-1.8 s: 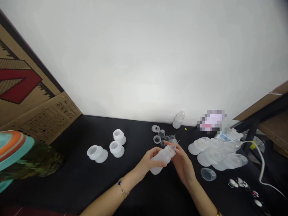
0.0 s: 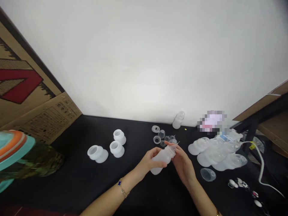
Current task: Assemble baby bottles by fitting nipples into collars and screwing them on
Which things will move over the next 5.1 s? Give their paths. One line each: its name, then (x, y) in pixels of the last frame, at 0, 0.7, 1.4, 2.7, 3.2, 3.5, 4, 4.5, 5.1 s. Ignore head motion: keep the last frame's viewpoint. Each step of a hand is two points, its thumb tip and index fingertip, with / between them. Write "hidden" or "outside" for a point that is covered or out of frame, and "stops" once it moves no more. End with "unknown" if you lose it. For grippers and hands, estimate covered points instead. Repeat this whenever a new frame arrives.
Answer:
frosted white baby bottle: (161, 161) (161, 161) (161, 161) (161, 161) (161, 157) (160, 158) (161, 160) (161, 163) (162, 170)
translucent collar with nipple: (171, 151) (171, 152) (170, 151) (170, 152) (170, 151) (170, 151) (170, 152) (170, 152) (174, 159)
left hand: (168, 165)/(166, 155) (168, 167)/(166, 155) (167, 165)/(166, 155) (168, 167)/(165, 155) (169, 166)/(163, 152) (169, 166)/(163, 152) (169, 164)/(165, 156) (168, 162)/(167, 158) (168, 168)/(170, 168)

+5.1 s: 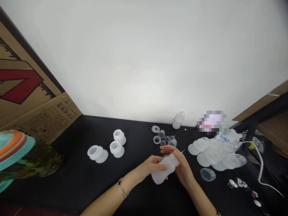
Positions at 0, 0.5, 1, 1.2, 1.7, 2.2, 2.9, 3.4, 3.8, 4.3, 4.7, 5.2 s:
frosted white baby bottle: (162, 170) (163, 169) (164, 168) (164, 168) (164, 164) (163, 162) (163, 162) (163, 163) (162, 163) (162, 161) stops
translucent collar with nipple: (174, 159) (174, 159) (174, 158) (174, 158) (173, 157) (172, 157) (173, 156) (172, 155) stops
left hand: (168, 168)/(170, 168) (169, 168)/(171, 166) (170, 169)/(171, 165) (170, 170)/(171, 165) (172, 171)/(167, 164) (170, 171)/(168, 157) (166, 168)/(166, 154) (170, 165)/(168, 161) (170, 166)/(168, 162) (169, 166)/(168, 157) (166, 165)/(166, 151) (165, 164)/(164, 150)
right hand: (174, 149)/(165, 147) (172, 147)/(165, 153) (172, 147)/(168, 155) (171, 147)/(168, 155) (171, 146)/(168, 154) (172, 146)/(167, 153) (172, 146)/(166, 151) (171, 149)/(166, 149) stops

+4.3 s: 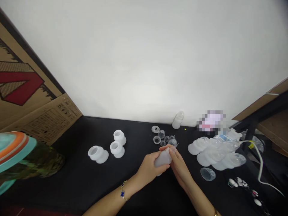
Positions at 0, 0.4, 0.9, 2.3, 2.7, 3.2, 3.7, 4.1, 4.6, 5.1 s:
frosted white baby bottle: (162, 161) (162, 160) (162, 159) (154, 148) (154, 147) (155, 148) stops
translucent collar with nipple: (170, 154) (170, 153) (169, 154) (152, 133) (152, 133) (154, 134) (155, 135) stops
clear dome bottle cap: (172, 142) (172, 142) (172, 142) (172, 142) (172, 142) (172, 142) (176, 141) (182, 142) stops
left hand: (169, 166)/(168, 157) (166, 165)/(166, 151) (165, 164)/(164, 150) (155, 146)/(154, 140) (153, 144)/(155, 139) (155, 146)/(156, 140) (156, 147)/(156, 141) stops
right hand: (169, 148)/(164, 148) (170, 149)/(164, 148) (170, 149)/(165, 149) (159, 161)/(156, 149) (177, 146)/(179, 136) (172, 145)/(175, 136) (175, 143)/(178, 136) (185, 141)/(181, 138) (187, 142)/(181, 135) (186, 141)/(179, 136)

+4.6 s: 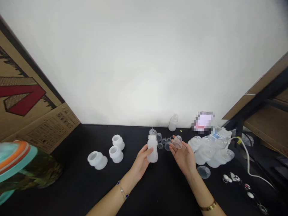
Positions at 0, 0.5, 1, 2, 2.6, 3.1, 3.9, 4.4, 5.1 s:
frosted white baby bottle: (153, 151) (153, 151) (153, 151) (155, 154) (164, 170) (164, 169) (163, 166) stops
translucent collar with nipple: (153, 137) (153, 137) (154, 138) (158, 140) (172, 158) (172, 156) (170, 153) stops
clear dome bottle cap: (177, 142) (177, 143) (178, 145) (178, 145) (179, 145) (176, 146) (174, 147) stops
left hand: (153, 148)/(154, 144) (153, 148)/(154, 144) (153, 148)/(155, 145) (155, 150)/(158, 148) (168, 167)/(170, 164) (168, 164)/(170, 163) (165, 162)/(168, 160) stops
right hand: (181, 141)/(176, 136) (180, 140)/(174, 137) (181, 139)/(173, 137) (179, 140)/(174, 138) (181, 140)/(176, 136) (179, 141)/(172, 137) (177, 143)/(170, 138) stops

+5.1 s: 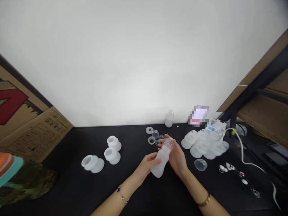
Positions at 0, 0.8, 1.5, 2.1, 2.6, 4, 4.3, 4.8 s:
left hand: (162, 159)/(165, 157) (162, 159)/(165, 157) (163, 160)/(165, 158) (163, 160)/(165, 157) (163, 160)/(165, 158) (160, 157)/(164, 156) (159, 156)/(164, 159) (156, 153)/(166, 162)

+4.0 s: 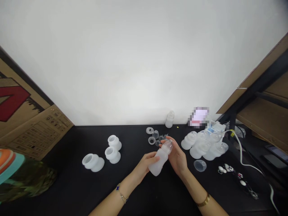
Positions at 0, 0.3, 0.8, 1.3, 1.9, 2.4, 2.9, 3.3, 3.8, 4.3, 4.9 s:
frosted white baby bottle: (158, 162) (158, 163) (158, 165) (157, 164) (151, 155) (150, 156) (155, 162) (154, 162) (154, 163) (153, 163) (153, 167)
translucent collar with nipple: (165, 149) (166, 150) (166, 152) (167, 153) (163, 149) (163, 156) (168, 163) (167, 163) (166, 164) (166, 166) (166, 167)
clear dome bottle cap: (168, 145) (168, 146) (169, 148) (171, 149) (168, 147) (169, 155) (174, 164) (173, 164) (172, 165) stops
left hand: (161, 156)/(164, 156) (159, 155)/(164, 158) (156, 153)/(166, 162) (158, 154)/(165, 161) (152, 146)/(155, 148) (151, 148)/(153, 151) (157, 153)/(158, 156) (155, 151)/(158, 156) (146, 150)/(152, 140) (146, 144)/(149, 136) (153, 158)/(158, 143)
right hand: (173, 141)/(167, 137) (173, 141)/(168, 138) (174, 141)/(169, 138) (177, 141)/(170, 138) (187, 136)/(180, 136) (190, 137)/(184, 141) (174, 141)/(170, 147) (172, 141)/(168, 147) (169, 144)/(162, 142) (168, 145)/(160, 139) (167, 144)/(158, 142)

